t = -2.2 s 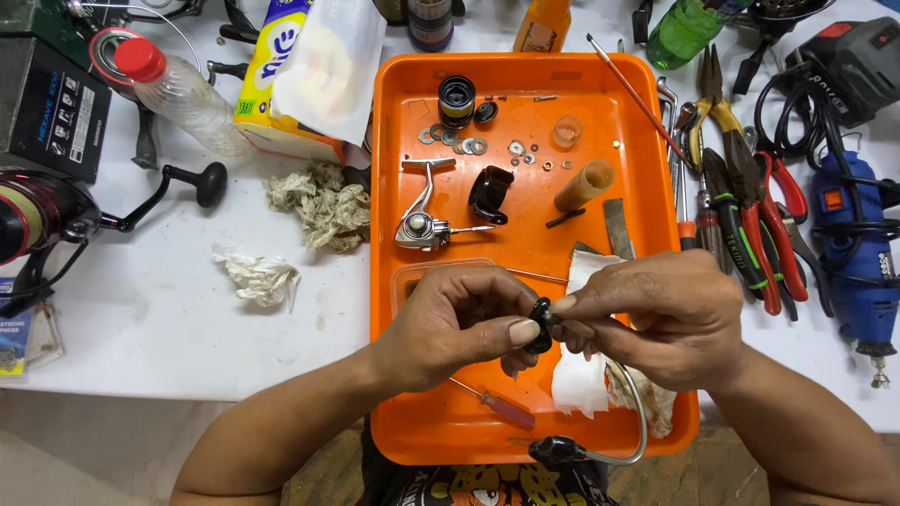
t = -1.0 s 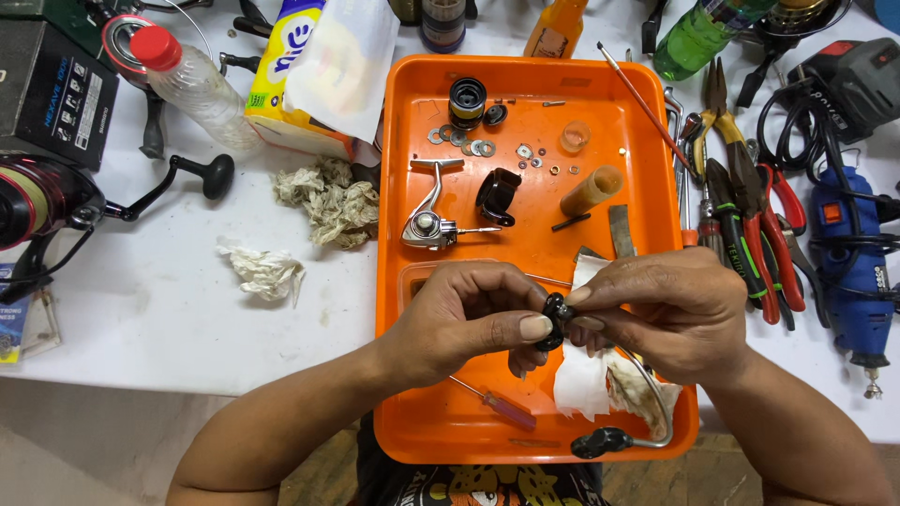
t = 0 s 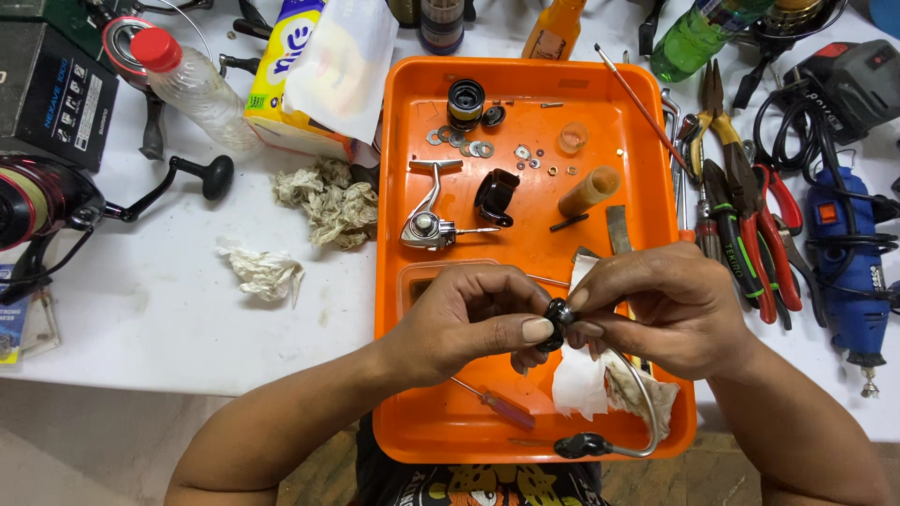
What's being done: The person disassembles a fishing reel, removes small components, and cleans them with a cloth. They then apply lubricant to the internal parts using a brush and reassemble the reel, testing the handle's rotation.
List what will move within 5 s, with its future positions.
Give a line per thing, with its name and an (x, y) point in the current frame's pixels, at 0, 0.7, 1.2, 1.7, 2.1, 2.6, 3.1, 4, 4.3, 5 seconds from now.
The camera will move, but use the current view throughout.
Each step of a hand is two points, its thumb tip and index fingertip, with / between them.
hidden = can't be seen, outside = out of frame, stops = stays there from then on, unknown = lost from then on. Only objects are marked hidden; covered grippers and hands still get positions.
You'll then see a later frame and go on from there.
curved metal bail wire with black end brackets: (645, 396) (649, 388) (647, 380) (645, 374) (641, 368) (641, 353) (595, 393) (593, 277) (600, 265) (570, 299)
left hand: (542, 330)/(544, 320) (541, 323)/(543, 316) (542, 326)/(543, 316) (541, 321)/(543, 315) (536, 310)/(547, 313) (533, 303)/(545, 309) (541, 311)/(553, 297) (509, 323)/(545, 262) (531, 325)/(540, 274) (541, 312)/(548, 264)
right hand: (587, 328)/(577, 303) (579, 323)/(572, 298) (582, 321)/(573, 301) (580, 321)/(574, 300) (578, 314)/(566, 295) (580, 288)/(570, 275) (573, 322)/(566, 336) (563, 334)/(573, 316) (557, 324)/(570, 303) (568, 308)/(576, 294)

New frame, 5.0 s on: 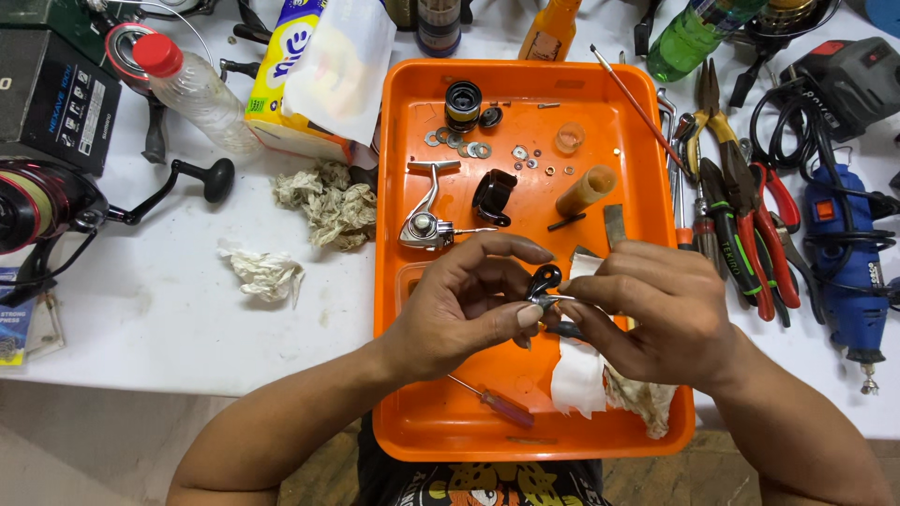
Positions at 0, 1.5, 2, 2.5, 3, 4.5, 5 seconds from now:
curved metal bail wire with black end brackets: (565, 297) (608, 363) (607, 353) (612, 352) (608, 351) (594, 359) (574, 387)
left hand: (537, 310)/(543, 262) (539, 302)/(540, 282) (539, 311)/(537, 271) (539, 310)/(532, 273) (541, 317)/(533, 279) (540, 318)/(538, 283) (539, 315)/(543, 298)
right hand: (563, 305)/(571, 291) (569, 285)/(560, 273) (562, 294)/(564, 270) (560, 292)/(563, 270) (562, 292)/(566, 273) (565, 306)/(565, 282) (573, 302)/(564, 283)

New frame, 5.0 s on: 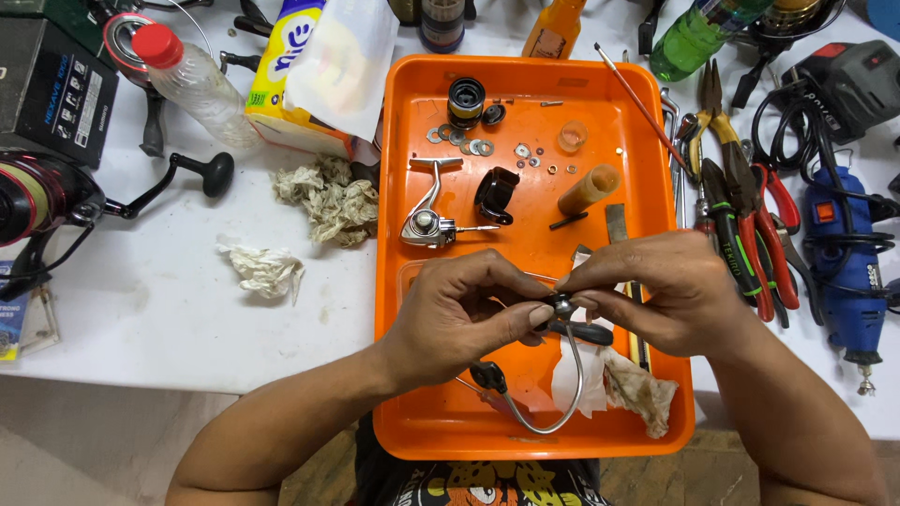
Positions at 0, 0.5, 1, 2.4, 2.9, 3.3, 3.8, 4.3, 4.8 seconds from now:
curved metal bail wire with black end brackets: (578, 387) (568, 386) (558, 377) (546, 376) (547, 378) (549, 349) (550, 293) (542, 251) (548, 246)
left hand: (543, 314)/(546, 297) (545, 315)/(537, 312) (536, 313)/(541, 313) (528, 319)/(514, 328) (530, 320)/(532, 327) (518, 292)/(524, 297) (496, 261)/(492, 236) (480, 231)/(490, 192) (501, 253)/(509, 215)
right hand: (578, 301)/(568, 282) (568, 308)/(561, 291) (581, 303)/(558, 293) (557, 331)/(562, 300) (550, 322)/(551, 324) (532, 299)/(544, 273) (545, 379)/(554, 263) (598, 266)/(580, 254) (593, 224)/(575, 214)

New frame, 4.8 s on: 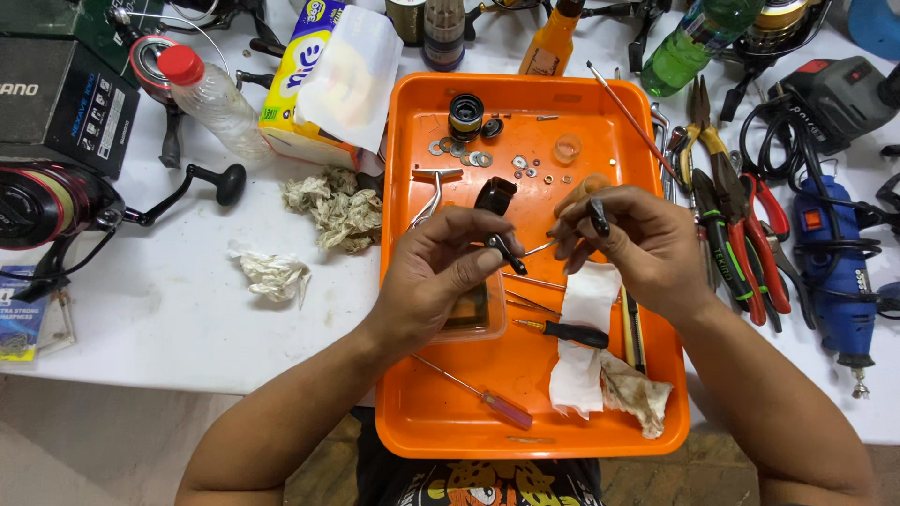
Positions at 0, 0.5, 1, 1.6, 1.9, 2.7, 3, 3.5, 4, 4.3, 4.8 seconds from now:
curved metal bail wire with black end brackets: (541, 247) (540, 217) (532, 200) (530, 205) (530, 205) (531, 204) (541, 223) (548, 300) (583, 319) (601, 318) (593, 312)
left hand: (497, 253)/(505, 219) (503, 252)/(506, 203) (517, 271)/(498, 209) (509, 251)/(503, 205) (498, 253)/(505, 210) (488, 255)/(506, 215) (490, 251)/(496, 194) (511, 257)/(512, 234) (530, 280)/(520, 272) (522, 271)/(525, 280) (521, 277)/(524, 289)
right hand: (584, 226)/(567, 218) (572, 230)/(562, 216) (572, 269)/(558, 198) (554, 246)/(557, 208) (558, 238)/(553, 207) (558, 239)/(554, 211) (556, 305)/(563, 234) (538, 271)/(530, 249) (542, 273)/(544, 235) (548, 275)/(545, 245) (549, 283)/(544, 257)

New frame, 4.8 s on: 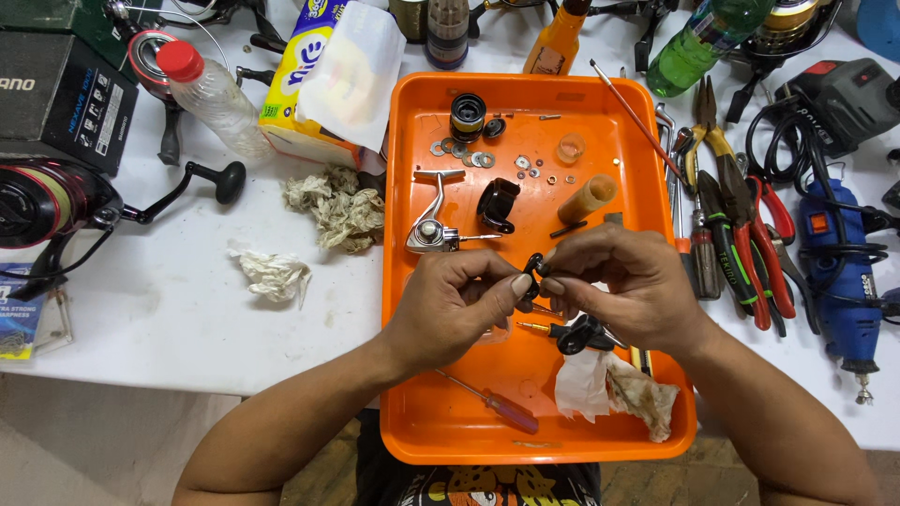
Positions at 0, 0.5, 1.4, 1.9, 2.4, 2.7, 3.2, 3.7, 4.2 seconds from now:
curved metal bail wire with black end brackets: (598, 318) (590, 318) (602, 341) (596, 346) (594, 341) (578, 322) (573, 334) (587, 328) (540, 258)
left hand: (525, 281)/(527, 293) (536, 291)/(525, 289) (527, 293)/(516, 309) (527, 301)/(512, 318) (523, 283)/(515, 298) (524, 268)/(521, 273) (525, 280)/(520, 288) (533, 282)/(522, 286) (502, 261)/(470, 281)
right hand: (553, 287)/(548, 260) (553, 281)/(543, 256) (553, 293)/(543, 263) (547, 304)/(539, 281) (549, 291)/(549, 262) (552, 270)/(535, 251) (543, 280)/(526, 257) (548, 273)/(530, 262) (531, 345)/(553, 279)

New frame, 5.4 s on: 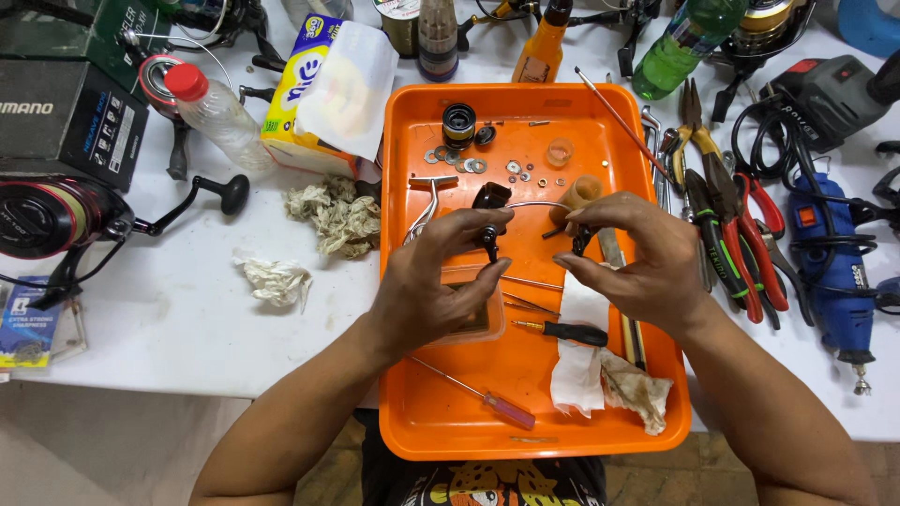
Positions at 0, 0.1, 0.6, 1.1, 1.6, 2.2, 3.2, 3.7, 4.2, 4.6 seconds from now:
curved metal bail wire with black end brackets: (537, 204) (540, 203) (542, 196) (587, 236) (582, 236) (583, 261) (555, 251) (548, 244) (548, 241) (528, 242)
black reel rotor: (491, 197) (491, 197) (491, 197) (491, 197) (493, 206) (477, 194) (450, 210) (457, 195) (456, 187) (474, 209)
left hand: (505, 260)/(488, 209) (511, 265)/(501, 205) (502, 246)/(478, 180) (453, 168)/(444, 187) (490, 238)/(515, 190) (478, 232)/(505, 150) (409, 212)/(480, 163) (451, 251)/(473, 141) (476, 234)/(453, 118) (493, 261)/(461, 157)
right hand: (557, 253)/(572, 211) (557, 255)/(574, 212) (567, 240)/(581, 203) (616, 238)/(636, 215) (611, 242)/(627, 218) (628, 228)/(615, 218) (609, 240)/(592, 222) (585, 250)/(580, 229) (560, 264)/(571, 249) (559, 260)/(563, 244)

